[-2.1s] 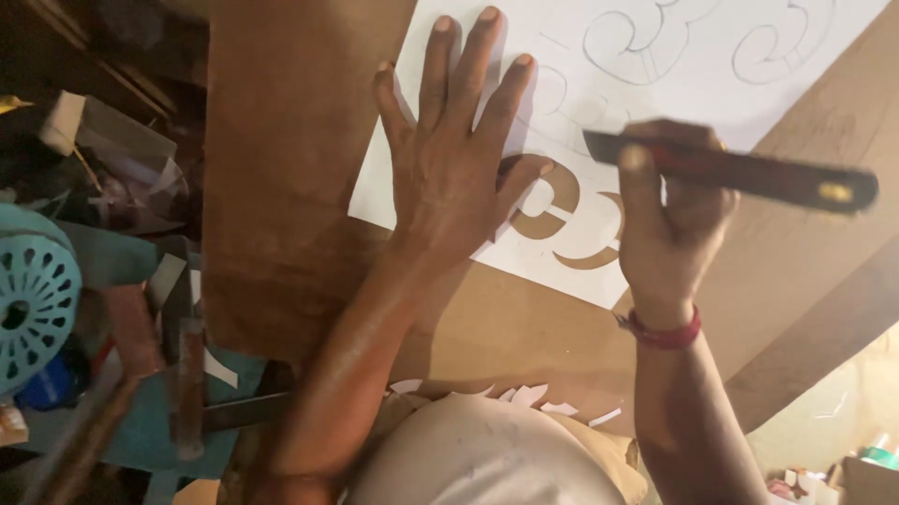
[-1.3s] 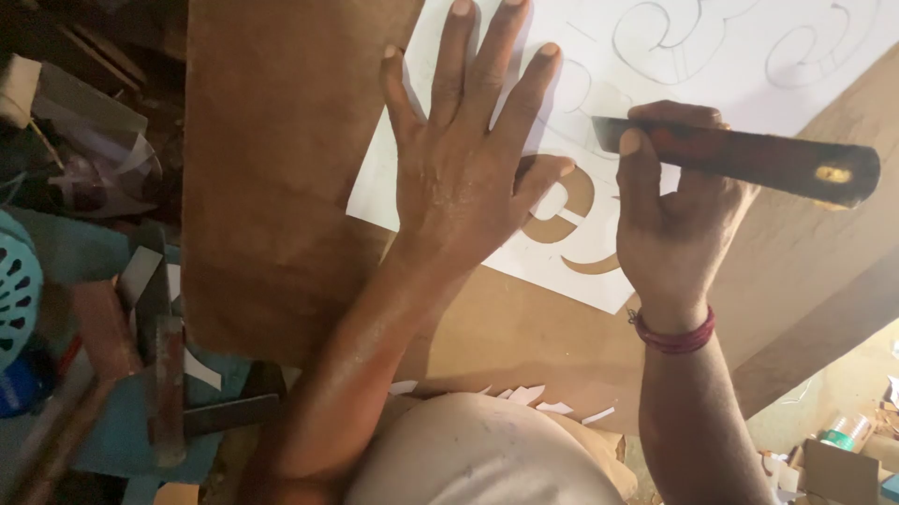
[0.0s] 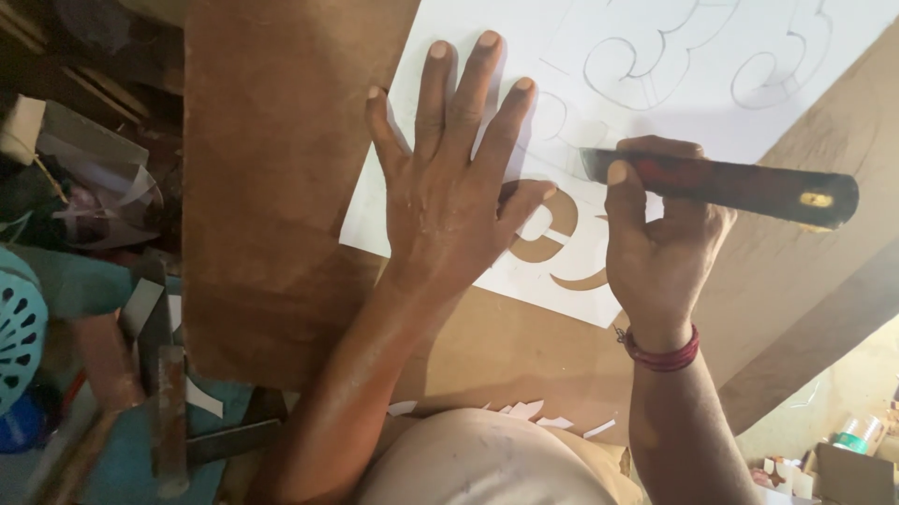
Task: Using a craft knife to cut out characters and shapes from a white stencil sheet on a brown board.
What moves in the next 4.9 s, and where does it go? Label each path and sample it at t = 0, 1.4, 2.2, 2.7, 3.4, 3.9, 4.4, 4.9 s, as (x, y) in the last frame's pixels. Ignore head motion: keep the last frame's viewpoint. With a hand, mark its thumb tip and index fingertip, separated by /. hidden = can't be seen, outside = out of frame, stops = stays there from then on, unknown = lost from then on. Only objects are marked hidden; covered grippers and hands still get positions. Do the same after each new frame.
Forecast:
black and red craft knife: (718, 184) (738, 215) (658, 171) (633, 146) (642, 158) (687, 160) (657, 140) (646, 138)
left hand: (547, 192)/(527, 90) (528, 216)/(498, 116) (505, 202)/(441, 117) (509, 199)/(443, 114) (509, 197)/(445, 109) (513, 200)/(442, 119) (512, 191)/(448, 115) (511, 188)/(448, 112)
right hand: (620, 172)/(623, 169) (638, 186)/(645, 175) (572, 181)/(574, 174) (560, 170)/(578, 178) (573, 177)/(582, 186) (584, 168)/(585, 174) (559, 144)/(565, 142) (556, 144)/(565, 134)

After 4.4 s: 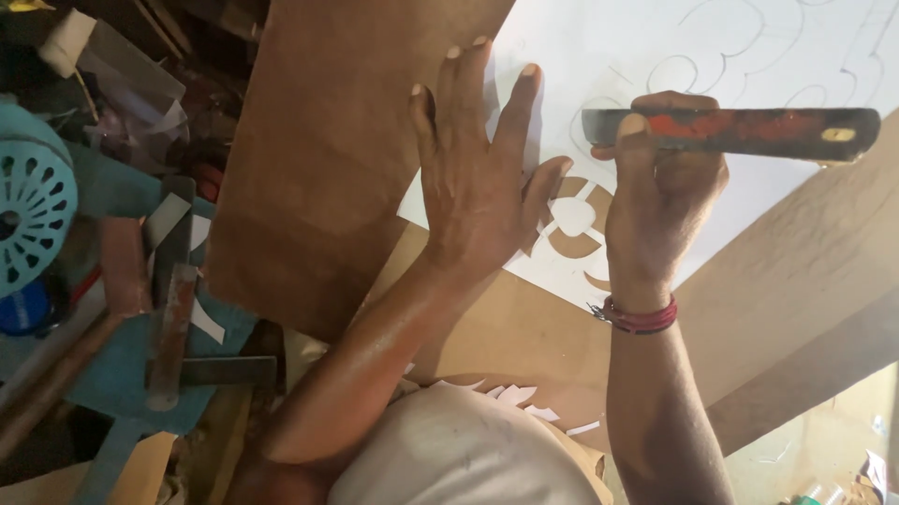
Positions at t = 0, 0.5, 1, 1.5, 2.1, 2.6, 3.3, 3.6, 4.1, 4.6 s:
black and red craft knife: (730, 130) (724, 124) (708, 131) (705, 128) (709, 124) (698, 118) (689, 108) (684, 113) (692, 123) (703, 138)
right hand: (630, 119)/(636, 119) (630, 117)/(640, 110) (624, 123)/(620, 112) (621, 121)/(616, 114) (618, 122)/(612, 126) (614, 129)/(614, 125) (610, 133)/(613, 127) (611, 143)/(614, 137) (629, 150)/(620, 138) (631, 156)/(628, 139)

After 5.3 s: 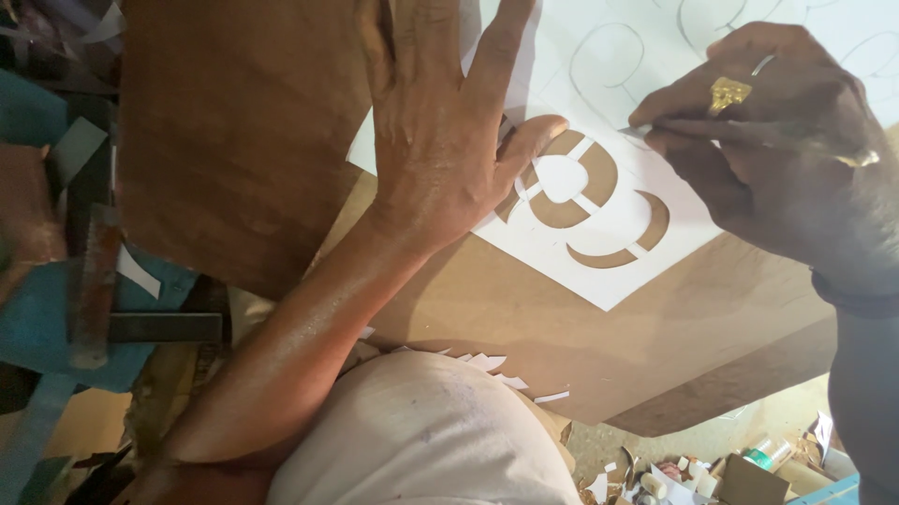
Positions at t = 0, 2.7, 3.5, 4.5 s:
black and red craft knife: (751, 135) hidden hidden (788, 67)
left hand: (551, 131)/outside (559, 112)/outside (568, 126)/outside (572, 147)/(583, 8)

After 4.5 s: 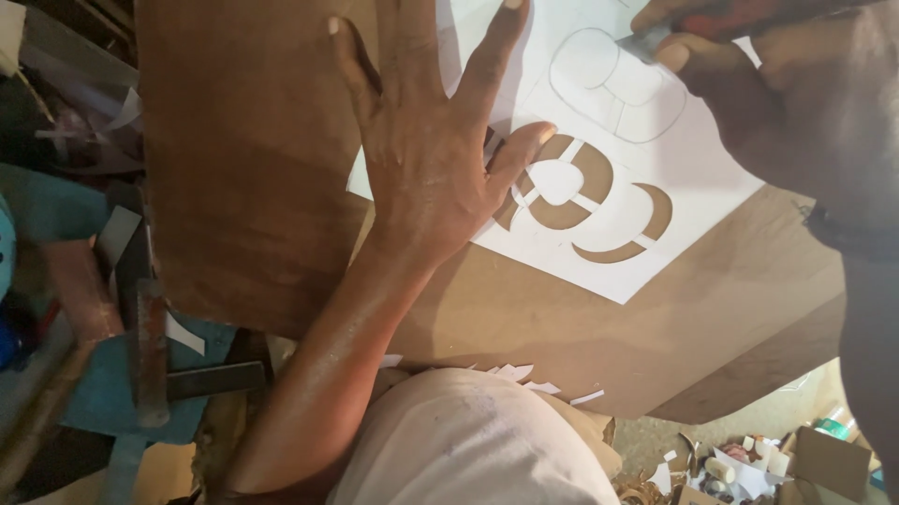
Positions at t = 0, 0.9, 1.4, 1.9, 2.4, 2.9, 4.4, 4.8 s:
black and red craft knife: (730, 17) (809, 69) (796, 110) (793, 130) (817, 141) (813, 148) (836, 190) (837, 189)
white stencil sheet: (618, 84) (618, 84) (618, 84) (618, 84) (618, 84) (618, 84) outside outside
left hand: (544, 135)/(517, 5) (548, 131)/(530, 1) (553, 133)/(527, 0) (556, 128)/outside (573, 119)/outside (573, 134)/(568, 2) (462, 0)/outside outside
right hand: (678, 55)/(673, 47) (712, 91)/(696, 78) (694, 95)/(675, 93) (697, 101)/(690, 82) (683, 117)/(677, 104) (719, 106)/(726, 78) (753, 156)/(748, 125) (773, 155)/(752, 123)

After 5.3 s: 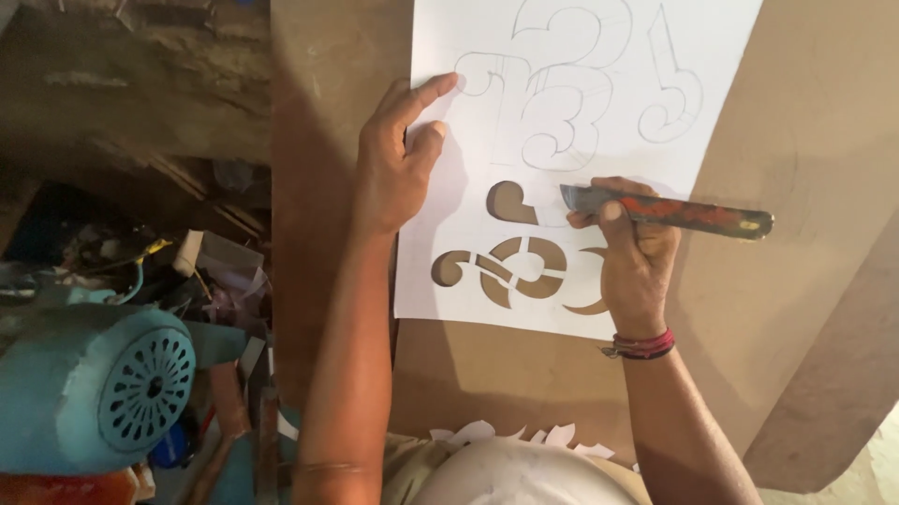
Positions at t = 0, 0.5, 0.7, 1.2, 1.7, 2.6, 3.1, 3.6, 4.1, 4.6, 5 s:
black and red craft knife: (667, 212) (711, 244) (718, 258) (724, 239) (729, 211) (698, 217) (700, 199) (696, 180) (702, 182) (695, 186) (691, 191)
white stencil sheet: (569, 105) (547, 118) (502, 110) (454, 127) (449, 131) (448, 137) stops
left hand: (432, 130)/(456, 80) (427, 174)/(434, 124) (430, 205)/(418, 156) (464, 287)/(453, 242) (481, 293)/(470, 252) (539, 271)/(547, 233) (555, 210)/(540, 149) (559, 214)/(546, 149) (566, 209)/(551, 145) stops
right hand: (608, 202)/(597, 187) (640, 225)/(637, 209) (651, 238)/(651, 226) (661, 219)/(659, 211) (664, 190)/(659, 182) (638, 194)/(641, 183) (632, 185)/(633, 180) (630, 172)/(628, 167) (631, 175)/(622, 165) (621, 176)/(615, 173) (620, 185)/(615, 170)

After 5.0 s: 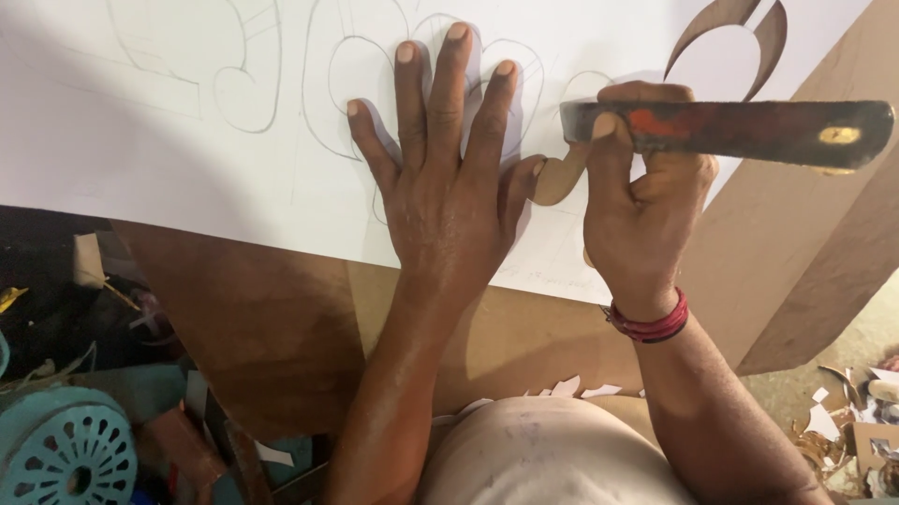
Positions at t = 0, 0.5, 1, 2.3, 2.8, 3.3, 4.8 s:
black and red craft knife: (726, 128) (722, 141) (759, 109) hidden hidden (694, 73) (707, 85)
left hand: (540, 159)/(505, 69) (555, 156)/(522, 70) (541, 165)/(510, 82) (538, 161)/(491, 78) (543, 152)/(486, 75) (545, 162)/(489, 80) (551, 164)/(500, 80)
right hand: (613, 126)/(605, 105) (617, 134)/(612, 126) (647, 104)/(635, 86) unknown

